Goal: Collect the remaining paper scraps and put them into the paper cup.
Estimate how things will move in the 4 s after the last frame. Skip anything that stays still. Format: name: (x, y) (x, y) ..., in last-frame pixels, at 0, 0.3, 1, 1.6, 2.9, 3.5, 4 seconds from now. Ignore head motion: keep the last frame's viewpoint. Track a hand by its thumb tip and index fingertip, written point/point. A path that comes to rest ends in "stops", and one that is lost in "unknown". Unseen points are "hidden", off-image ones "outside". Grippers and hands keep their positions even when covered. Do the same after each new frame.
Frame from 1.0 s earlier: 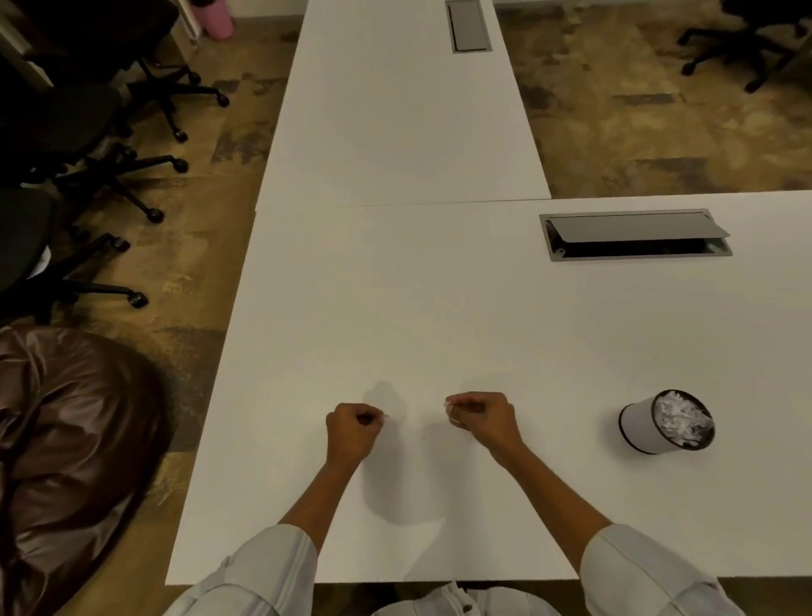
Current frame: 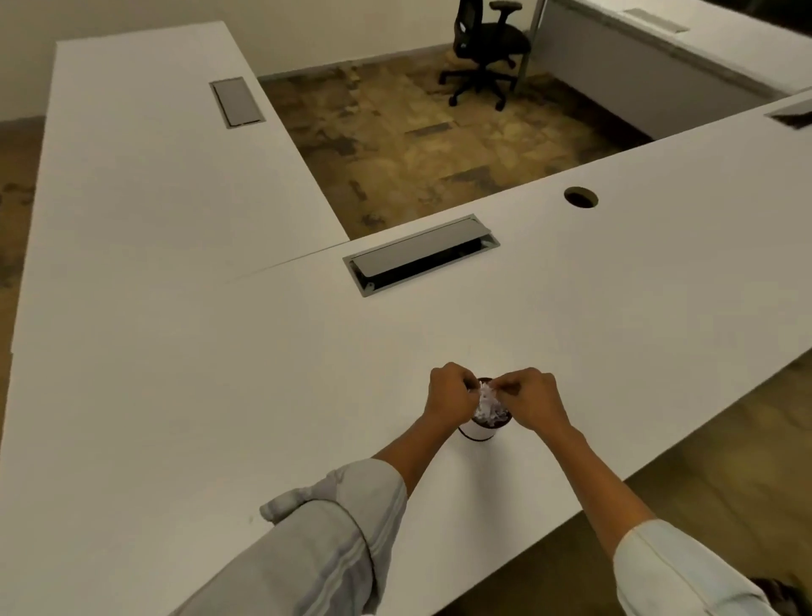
small white paper scrap: hidden hidden (445, 416) hidden hidden (376, 482) (487, 394)
left hand: (472, 394)/(476, 391) (473, 398)/(475, 379) (415, 399)/(416, 384) (207, 577)/(190, 527) (274, 530)/(280, 522) (257, 528)/(247, 521) (362, 386)/(344, 367)
right hand: (501, 392)/(492, 387) (520, 383)/(503, 372) (483, 375)/(477, 368) (412, 451)/(420, 407) (317, 502)/(310, 484) (370, 494)/(369, 488) (486, 390)/(500, 388)

